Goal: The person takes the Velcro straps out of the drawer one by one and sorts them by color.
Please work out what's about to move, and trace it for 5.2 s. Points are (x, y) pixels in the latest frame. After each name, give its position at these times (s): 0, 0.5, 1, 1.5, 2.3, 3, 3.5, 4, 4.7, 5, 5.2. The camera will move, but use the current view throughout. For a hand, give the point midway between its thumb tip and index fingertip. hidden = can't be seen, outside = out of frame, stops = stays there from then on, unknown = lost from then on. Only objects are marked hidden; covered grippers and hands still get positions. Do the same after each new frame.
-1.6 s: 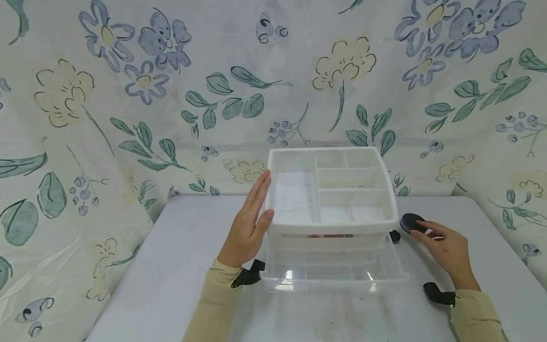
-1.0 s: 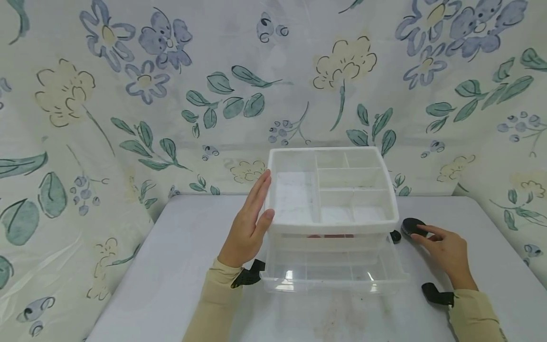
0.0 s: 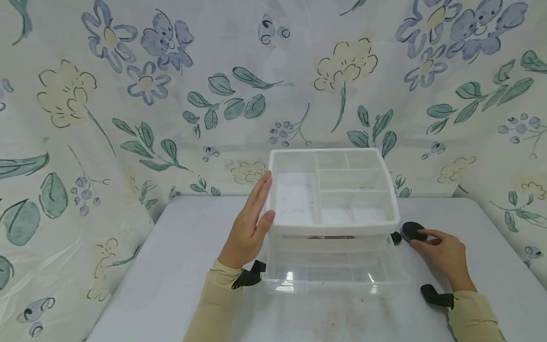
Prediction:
right hand: (401, 237) (402, 231) (400, 220) (401, 216) (399, 240) (385, 270) (371, 300) (354, 299) (348, 293) (347, 289) (345, 285)

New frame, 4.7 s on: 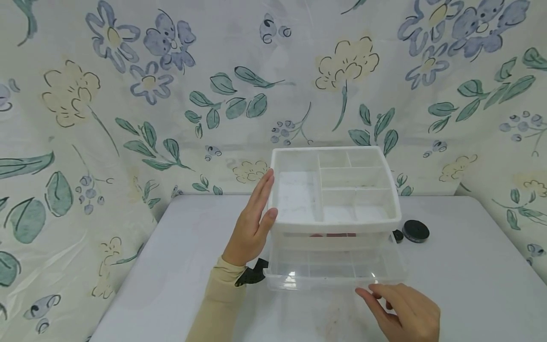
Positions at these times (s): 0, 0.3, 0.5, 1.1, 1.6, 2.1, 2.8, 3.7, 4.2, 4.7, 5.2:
clear plastic drawer with dividers: (337, 263) (336, 261) (336, 259) (335, 252) (335, 246) (335, 242) stops
right hand: (350, 290) (349, 286) (348, 282) (343, 269) (339, 258) (337, 250) (337, 243) (331, 257) (320, 269) (314, 270) (311, 268)

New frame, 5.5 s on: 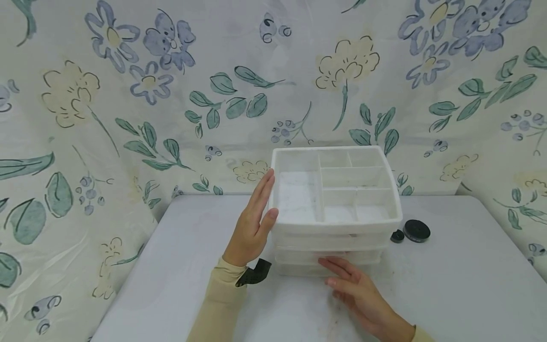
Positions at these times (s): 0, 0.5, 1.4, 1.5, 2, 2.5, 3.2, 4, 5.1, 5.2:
clear plastic drawer: (330, 257) (329, 257) (330, 261) (331, 261) (331, 266) (331, 272) (333, 278) stops
right hand: (312, 266) (313, 264) (314, 276) (315, 277) (319, 285) (315, 296) (317, 308) (314, 331) (340, 266) (341, 265)

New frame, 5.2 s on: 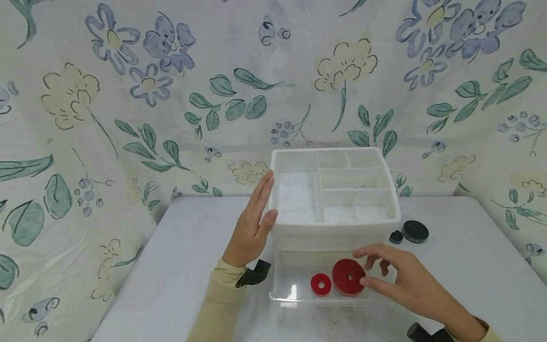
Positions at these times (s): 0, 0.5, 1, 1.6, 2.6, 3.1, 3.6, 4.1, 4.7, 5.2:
large red Velcro roll: (349, 276) (349, 276) (349, 276) (349, 277) (349, 277) (351, 275) (356, 272) (368, 269) (395, 260) (411, 251)
right hand: (340, 266) (339, 269) (336, 272) (334, 273) (335, 275) (336, 276) (343, 274) (357, 268) (385, 260) (401, 253)

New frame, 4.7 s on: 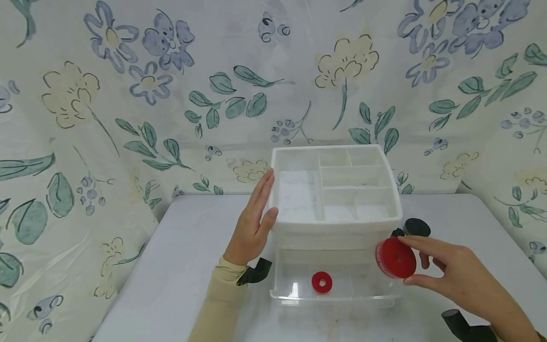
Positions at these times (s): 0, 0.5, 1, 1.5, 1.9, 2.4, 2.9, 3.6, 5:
large red Velcro roll: (396, 258) (413, 250) (424, 242) (427, 243) (430, 248) (428, 253) stops
right hand: (386, 259) (403, 251) (413, 246) (416, 246) (418, 249) (416, 252) (415, 254) (414, 241) (356, 258)

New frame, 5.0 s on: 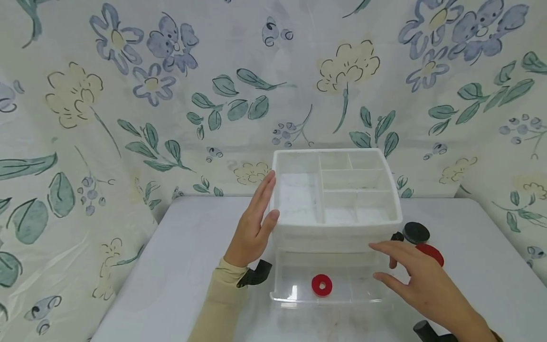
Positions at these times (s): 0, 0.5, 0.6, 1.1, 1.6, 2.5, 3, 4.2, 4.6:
small red Velcro roll: (321, 285) (321, 285) (321, 285) (321, 285) (321, 285) (323, 286) (323, 281) (349, 274) (364, 271)
right hand: (357, 261) (333, 269) (328, 270) (313, 275) (306, 278) (307, 285) (307, 282) (334, 274) (348, 270)

